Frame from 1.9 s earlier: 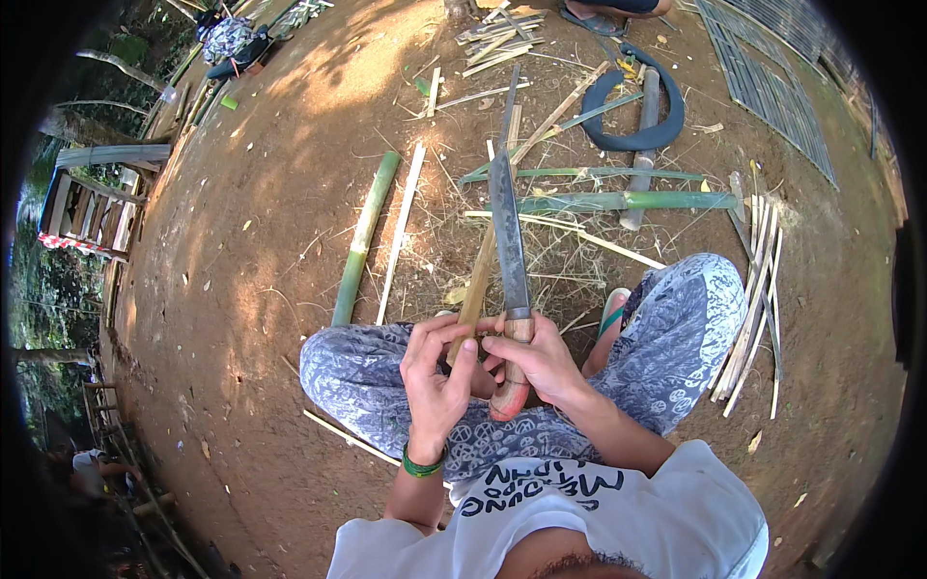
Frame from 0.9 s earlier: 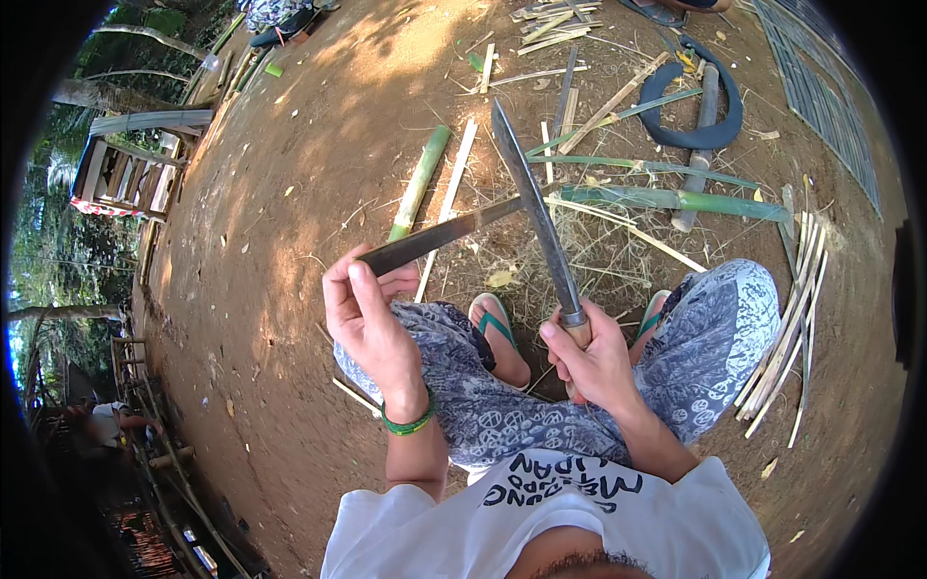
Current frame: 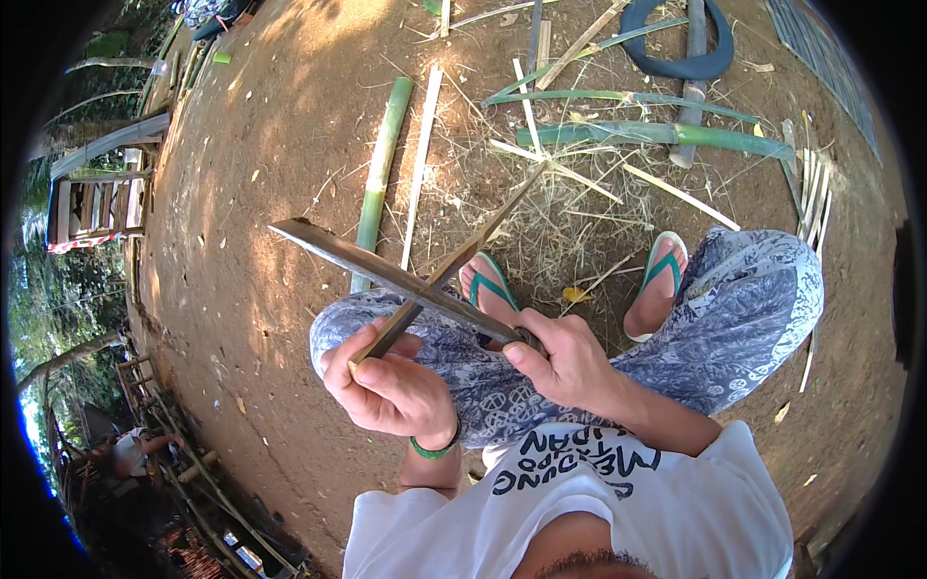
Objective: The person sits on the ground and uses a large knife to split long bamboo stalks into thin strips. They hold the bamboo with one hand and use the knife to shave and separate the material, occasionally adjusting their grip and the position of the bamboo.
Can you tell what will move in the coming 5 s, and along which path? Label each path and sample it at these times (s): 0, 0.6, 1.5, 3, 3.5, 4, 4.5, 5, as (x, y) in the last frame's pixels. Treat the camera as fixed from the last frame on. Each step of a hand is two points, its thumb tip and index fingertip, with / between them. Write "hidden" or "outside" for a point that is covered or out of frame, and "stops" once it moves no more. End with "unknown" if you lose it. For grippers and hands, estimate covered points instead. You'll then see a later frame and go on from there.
large knife with wooden handle: (420, 291) (460, 235) (476, 232) (532, 198) (564, 179) (542, 181) (513, 192) (486, 193)
dark brown bamboo strip: (456, 261) (457, 263) (462, 267) (463, 245) (456, 238) (436, 232) (440, 244) (448, 238)
left hand: (356, 376)/(360, 332) (383, 391)/(377, 340) (385, 399)/(382, 351) (356, 377)/(358, 337) (342, 339)/(352, 305) (283, 321)/(304, 295) (277, 336)/(294, 306) (222, 332)/(281, 331)
right hand: (501, 360)/(512, 343) (514, 321)/(524, 316) (530, 299)/(546, 306) (556, 236)/(567, 254) (578, 201)/(593, 216) (547, 216)/(555, 232) (518, 241)/(524, 260) (502, 245)/(512, 270)

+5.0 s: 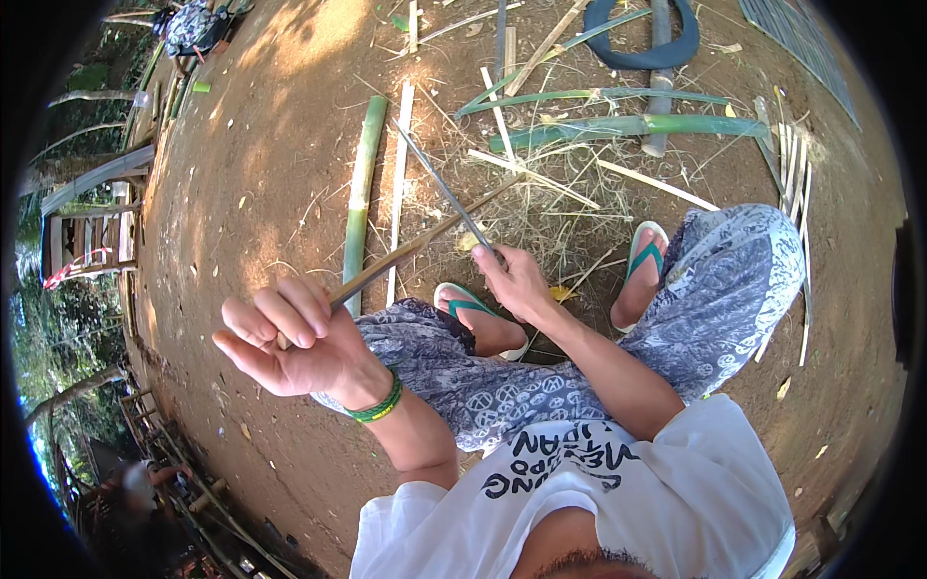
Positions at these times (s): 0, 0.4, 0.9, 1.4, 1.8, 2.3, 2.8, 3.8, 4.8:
large knife with wooden handle: (456, 204) (368, 295) (450, 228) (416, 249) (444, 238) (422, 266) (449, 258) (507, 232) (531, 232)
dark brown bamboo strip: (410, 248) (422, 250) (424, 250) (419, 251) (419, 257) (412, 277) (401, 303) (400, 270) (389, 220)
left hand: (213, 347)/(266, 344) (242, 371)/(310, 381) (258, 377)/(324, 388) (256, 385)/(324, 387) (261, 393)/(321, 385) (234, 425)/(301, 435) (252, 405)/(303, 395) (235, 340)/(295, 358) (214, 213)/(273, 244)
right hand: (475, 252)/(489, 276) (446, 315)/(465, 318) (488, 274)/(507, 286) (471, 311)/(483, 311) (486, 292)/(504, 300) (479, 304)/(496, 310) (490, 281)/(511, 294) (539, 255)/(554, 277) (539, 257)/(544, 287)

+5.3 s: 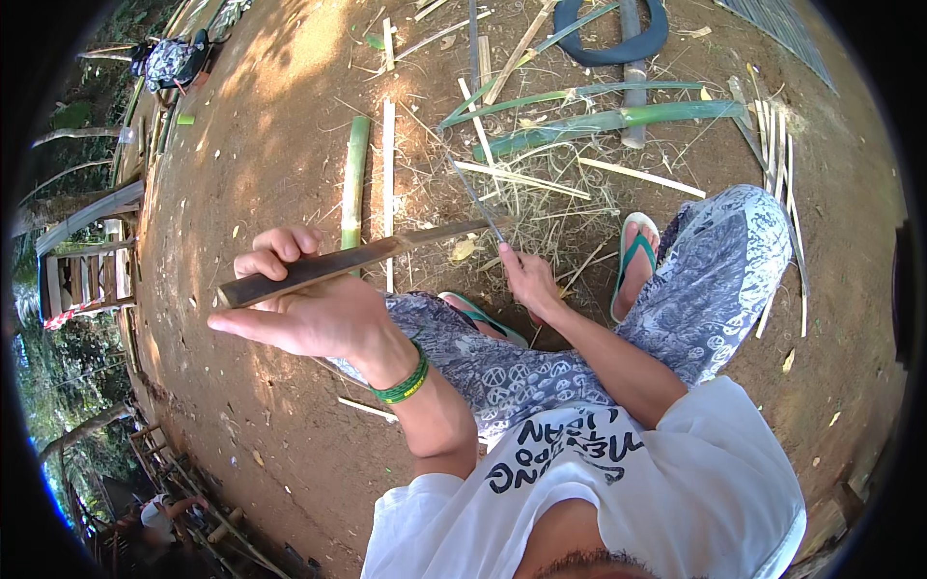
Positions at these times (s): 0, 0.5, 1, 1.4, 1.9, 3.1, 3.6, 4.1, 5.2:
large knife with wooden handle: (487, 216) (491, 218) (459, 11) (246, 7) (377, 161) (450, 101) outside (465, 79) (486, 169)
dark brown bamboo strip: (388, 248) (415, 294) (416, 189) (328, 107) (385, 92) (459, 136) (492, 156) (480, 160) (457, 173)
left hand: (208, 332)/(276, 275) (257, 453)/(314, 410) (330, 419)/(347, 336) (324, 155)/(371, 108) (386, 144)/(397, 98) (462, 284)/(479, 232) (469, 339)/(491, 295) (468, 260)/(503, 234) (448, 272)/(505, 259)
right hand: (504, 250)/(512, 278) (499, 267)/(497, 293) (410, 97)/(428, 106) (336, 39)/(409, 21) (461, 149)/(522, 90) (534, 78)/(566, 62) outside/(605, 3) (535, 91)/(574, 87) (540, 141)/(582, 109)

